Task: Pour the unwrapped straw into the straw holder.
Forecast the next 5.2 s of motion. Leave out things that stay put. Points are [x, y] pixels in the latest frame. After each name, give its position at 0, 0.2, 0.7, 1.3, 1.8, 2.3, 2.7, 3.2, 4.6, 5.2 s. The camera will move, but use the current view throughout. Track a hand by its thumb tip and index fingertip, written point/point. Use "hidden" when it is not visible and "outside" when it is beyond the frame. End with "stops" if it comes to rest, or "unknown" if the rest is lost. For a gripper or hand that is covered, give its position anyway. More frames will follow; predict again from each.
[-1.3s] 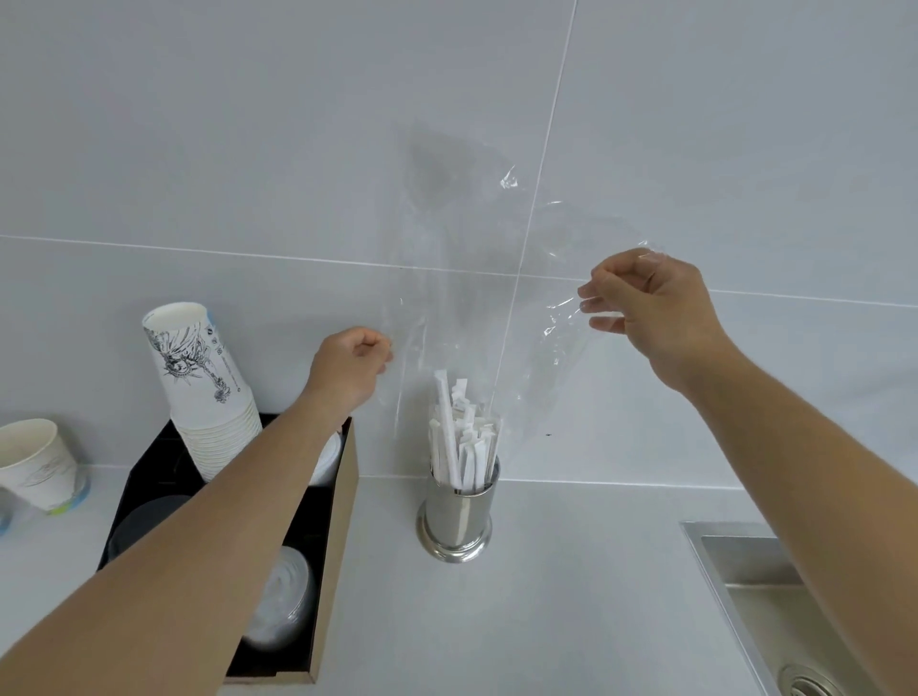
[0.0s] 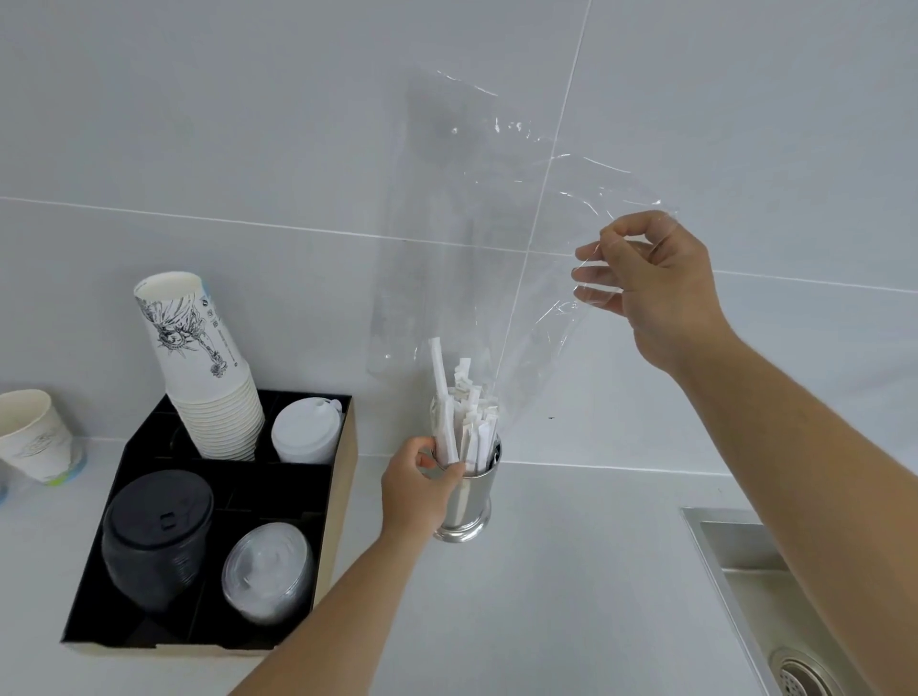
clear plastic packaging bag: [502, 244] [501, 250] [503, 246] [511, 217] [508, 228] [520, 212] [549, 167] [565, 175] [707, 259] [688, 528]
white paper-wrapped straw: [445, 409] [446, 414] [446, 424] [446, 427] [448, 449] [446, 433] [448, 424] [454, 398] hidden hidden
left hand: [465, 463]/[442, 450] [468, 469]/[443, 458] [463, 483]/[469, 486] [450, 484]/[449, 497] [459, 467]/[448, 464] [453, 457]/[454, 464] [449, 461]/[451, 471] [456, 429]/[456, 437] [484, 459]/[493, 458] [487, 505]/[510, 531]
right hand: [601, 240]/[602, 239] [600, 246]/[601, 246] [604, 237]/[606, 239] [619, 205]/[623, 206] [616, 215]/[617, 214] [633, 201]/[639, 202] [672, 155]/[678, 157] [698, 152]/[703, 155] outside [895, 469]/[870, 488]

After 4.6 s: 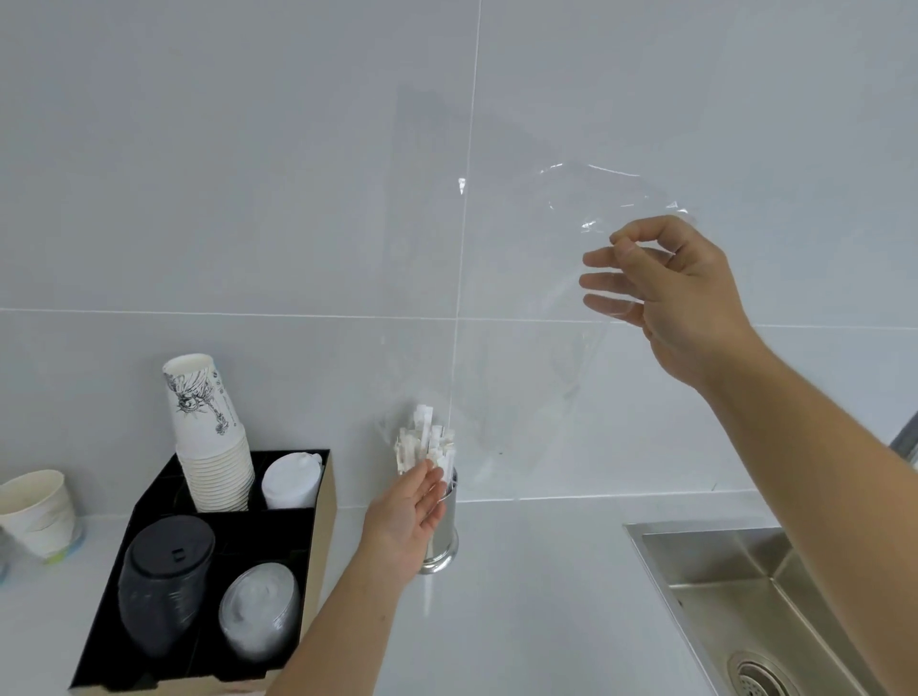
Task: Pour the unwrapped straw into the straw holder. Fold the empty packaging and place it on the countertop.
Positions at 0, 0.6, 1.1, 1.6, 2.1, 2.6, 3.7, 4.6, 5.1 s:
clear plastic packaging bag: [519, 309] [512, 443] [449, 597] outside outside outside outside outside outside
left hand: [431, 467]/[439, 467] [417, 464]/[433, 481] [433, 581]/[445, 624] outside outside outside outside outside outside
right hand: [615, 245]/[613, 245] [599, 397]/[586, 406] [496, 628]/[474, 625] outside outside outside outside outside outside

